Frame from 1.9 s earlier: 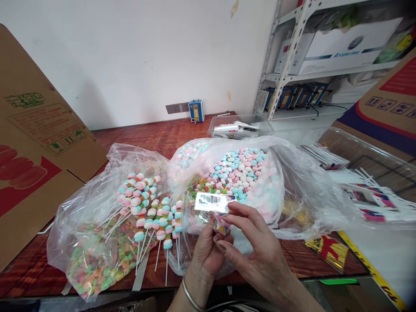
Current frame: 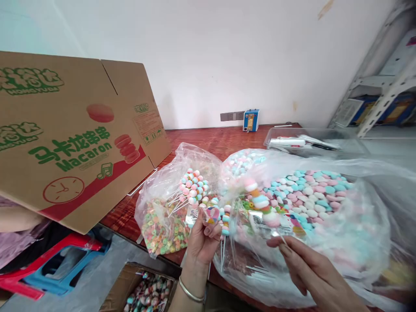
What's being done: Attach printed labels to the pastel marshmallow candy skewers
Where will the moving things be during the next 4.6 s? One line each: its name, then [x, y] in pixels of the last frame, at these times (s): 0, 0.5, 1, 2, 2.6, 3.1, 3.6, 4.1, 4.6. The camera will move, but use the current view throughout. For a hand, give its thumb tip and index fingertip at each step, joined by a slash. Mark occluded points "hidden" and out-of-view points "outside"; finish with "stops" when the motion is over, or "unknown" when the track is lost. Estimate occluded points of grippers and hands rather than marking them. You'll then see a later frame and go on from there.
clear printed candy wrapper: [203, 215] [235, 221] [244, 226] [253, 217] [262, 216] [262, 218] [263, 216] [270, 218] [268, 220]
pastel marshmallow skewer: [261, 204] [272, 228] [285, 257] [279, 245] [281, 240] [281, 237] [282, 240] [282, 235] [280, 238]
left hand: [203, 207]/[203, 220] [234, 212]/[232, 219] [244, 216]/[239, 219] [265, 212]/[264, 217] [274, 214]/[277, 219] [275, 216]/[280, 223] [277, 216]/[282, 225] [286, 223]/[295, 233] [273, 210]/[275, 214]

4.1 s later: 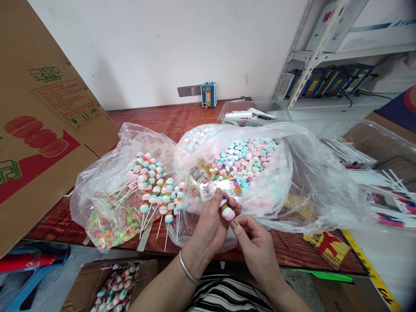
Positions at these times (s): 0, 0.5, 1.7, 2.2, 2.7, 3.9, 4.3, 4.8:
pastel marshmallow skewer: [218, 198] [214, 201] [211, 191] [209, 194] [208, 196] [218, 195] [216, 197] [216, 198]
left hand: [218, 187]/[226, 194] [207, 179]/[211, 181] [207, 180]/[213, 178] [206, 175]/[208, 182] [207, 177]/[212, 181] [219, 194]/[219, 185] [207, 182]/[206, 179] [217, 187]/[218, 187]
right hand: [232, 222]/[231, 230] [233, 223]/[230, 234] [233, 222]/[230, 227] [234, 221]/[228, 230] [237, 228]/[233, 225] [241, 221]/[233, 228] [238, 230]/[229, 222] [239, 228]/[234, 229]

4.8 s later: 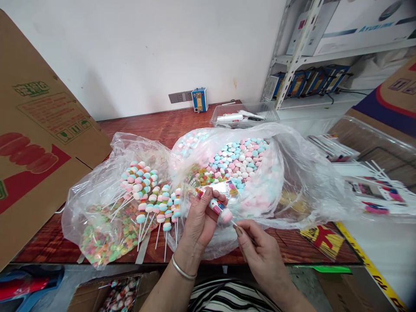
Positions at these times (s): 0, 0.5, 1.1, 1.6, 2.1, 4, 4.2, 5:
clear printed candy wrapper: [205, 195] [209, 197] [208, 196] [206, 189] [201, 199] [204, 191] [212, 186] [217, 185]
pastel marshmallow skewer: [212, 202] [212, 200] [211, 200] [212, 196] [206, 204] [205, 192] [212, 186] [217, 185]
left hand: [212, 190]/[213, 190] [211, 190]/[217, 192] [216, 189]/[217, 194] [219, 198]/[229, 203] [202, 184]/[205, 189] [212, 188]/[214, 187] [222, 196]/[229, 199] [228, 203]/[228, 203]
right hand: [236, 230]/[232, 231] [234, 222]/[227, 230] [229, 231]/[226, 226] [231, 221]/[224, 223] [231, 228]/[227, 214] [228, 222]/[224, 228] [230, 215]/[224, 217] [237, 216]/[232, 224]

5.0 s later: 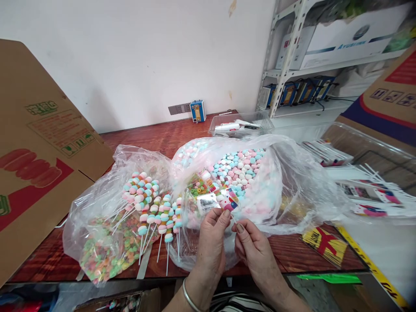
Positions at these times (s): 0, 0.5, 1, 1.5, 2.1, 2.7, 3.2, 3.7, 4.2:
clear printed candy wrapper: [217, 193] [213, 201] [219, 196] [225, 200] [223, 201] [225, 197] [218, 199] [217, 198] [216, 195]
pastel marshmallow skewer: [217, 193] [213, 201] [219, 196] [225, 200] [223, 201] [225, 198] [218, 199] stops
left hand: [228, 210]/[228, 211] [234, 219]/[234, 218] [227, 213]/[225, 211] [229, 216]/[227, 214] [228, 215]/[226, 214] [233, 216]/[233, 213] [235, 218]/[232, 212] [232, 217]/[231, 210] [227, 215]/[228, 213]
right hand: [237, 224]/[233, 232] [235, 225]/[233, 235] [231, 228]/[229, 238] [228, 232]/[227, 240] [227, 236]/[229, 250] [240, 216]/[237, 220] [237, 217]/[233, 217] [235, 216]/[232, 220] [232, 231]/[228, 235]

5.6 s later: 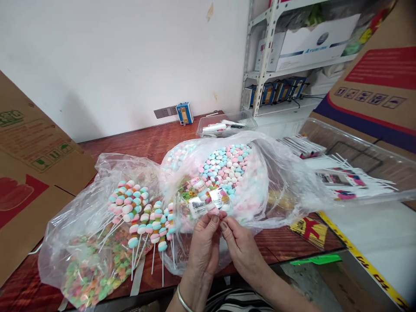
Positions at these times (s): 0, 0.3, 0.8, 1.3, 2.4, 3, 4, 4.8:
clear printed candy wrapper: [205, 196] [179, 191] [211, 203] [226, 211] [239, 204] [246, 203] [228, 193] [232, 243]
pastel marshmallow skewer: [206, 198] [181, 194] [211, 205] [226, 213] [238, 206] [245, 205] [227, 195] [232, 241]
gold twist tie: hidden hidden [268, 242] [234, 217] [229, 223] [231, 223] [225, 222] [238, 210]
left hand: [218, 214]/[218, 212] [200, 209]/[196, 209] [211, 216]/[212, 216] [227, 230]/[234, 233] [229, 220]/[231, 222] [230, 224]/[234, 220] [223, 220]/[229, 216] [226, 243]/[234, 241]
right hand: [220, 222]/[219, 233] [271, 235]/[282, 254] [267, 249]/[267, 256] [240, 223]/[232, 214] [237, 230]/[233, 226] [232, 219]/[235, 227] [226, 222]/[226, 226] [242, 216]/[241, 220]

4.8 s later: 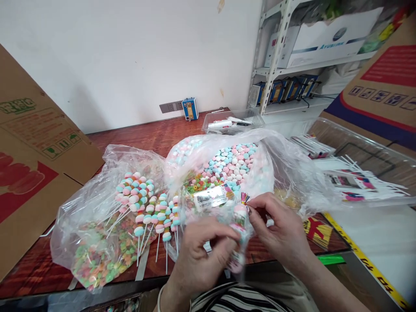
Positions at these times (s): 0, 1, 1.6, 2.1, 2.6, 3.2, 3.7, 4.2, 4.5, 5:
clear printed candy wrapper: [239, 236] [240, 203] [229, 217] outside hidden hidden hidden hidden hidden hidden
pastel marshmallow skewer: [239, 234] [242, 203] [229, 217] outside hidden hidden hidden hidden hidden hidden
clear printed candy wrapper: [213, 198] [213, 198] [213, 198] [213, 198] [213, 198] [218, 192] [211, 193] [209, 194] [191, 207] [172, 218]
left hand: [233, 234]/[241, 234] [211, 210]/[224, 224] [179, 249]/[220, 216] unknown
right hand: [250, 210]/[248, 214] [248, 215]/[248, 218] [224, 239]/[218, 232] outside [218, 263]/[217, 272] [227, 189]/[224, 174] [225, 179]/[218, 176] [221, 192]/[215, 192] [210, 208]/[208, 201] [188, 208]/[200, 223]

